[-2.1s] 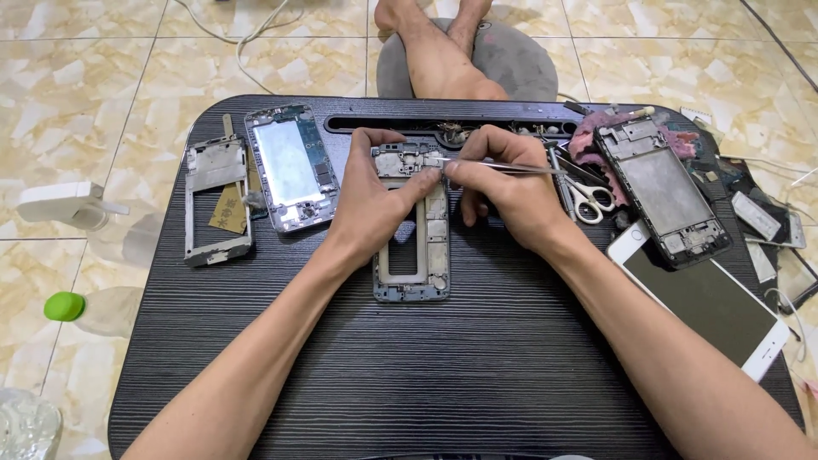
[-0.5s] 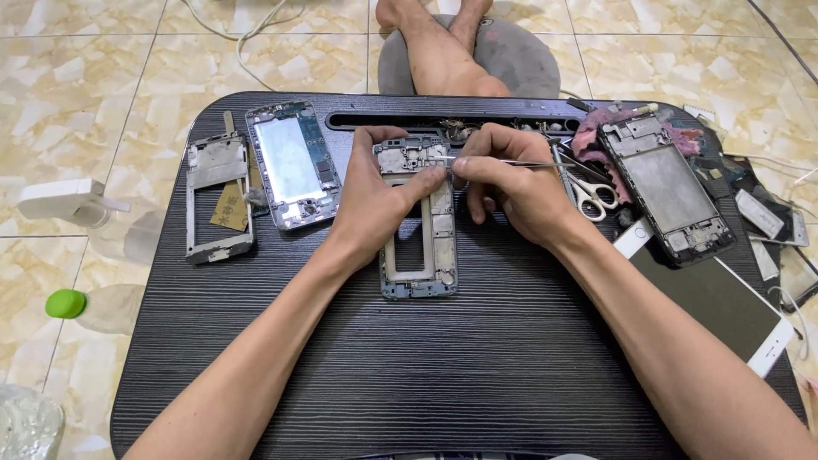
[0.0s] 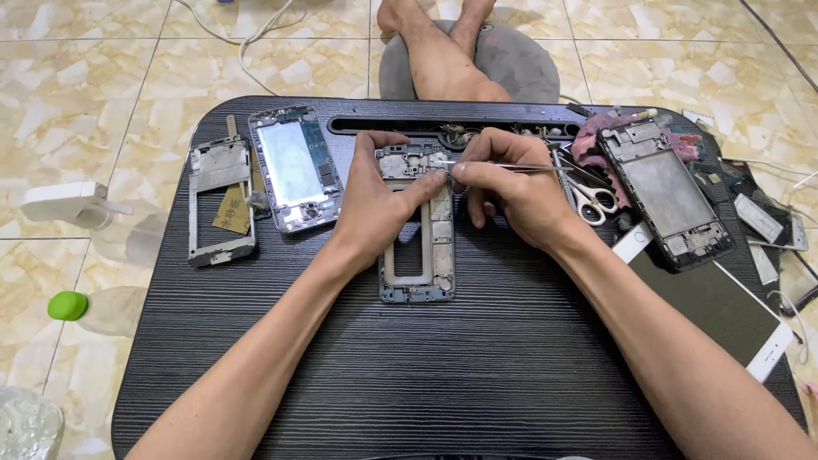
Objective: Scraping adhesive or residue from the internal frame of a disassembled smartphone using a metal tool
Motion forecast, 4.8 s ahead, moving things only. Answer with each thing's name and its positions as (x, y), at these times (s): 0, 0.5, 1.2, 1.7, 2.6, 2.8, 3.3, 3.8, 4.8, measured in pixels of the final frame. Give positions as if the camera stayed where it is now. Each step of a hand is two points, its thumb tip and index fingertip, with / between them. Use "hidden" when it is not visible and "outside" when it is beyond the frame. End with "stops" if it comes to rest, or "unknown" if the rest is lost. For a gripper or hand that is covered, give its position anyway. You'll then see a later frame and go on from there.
right hand: (459, 169)/(471, 177) (461, 171)/(474, 180) (460, 169)/(471, 177) (463, 169)/(474, 177) (462, 167)/(475, 175) (461, 169)/(474, 176) (459, 169)/(472, 178) (458, 169)/(471, 178) (453, 173)/(453, 168)

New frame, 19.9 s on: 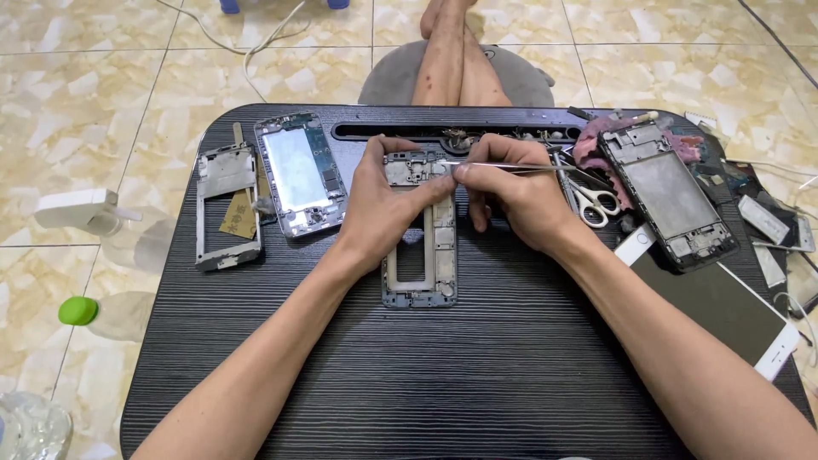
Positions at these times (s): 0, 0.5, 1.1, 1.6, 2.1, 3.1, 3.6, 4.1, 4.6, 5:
right hand: (462, 172)/(470, 181) (463, 169)/(472, 181) (463, 169)/(472, 181) (463, 168)/(471, 178) (464, 170)/(473, 181) (463, 164)/(471, 156) (457, 162)/(462, 159) (458, 167)/(465, 179) (460, 167)/(465, 175) (456, 167)/(460, 171)

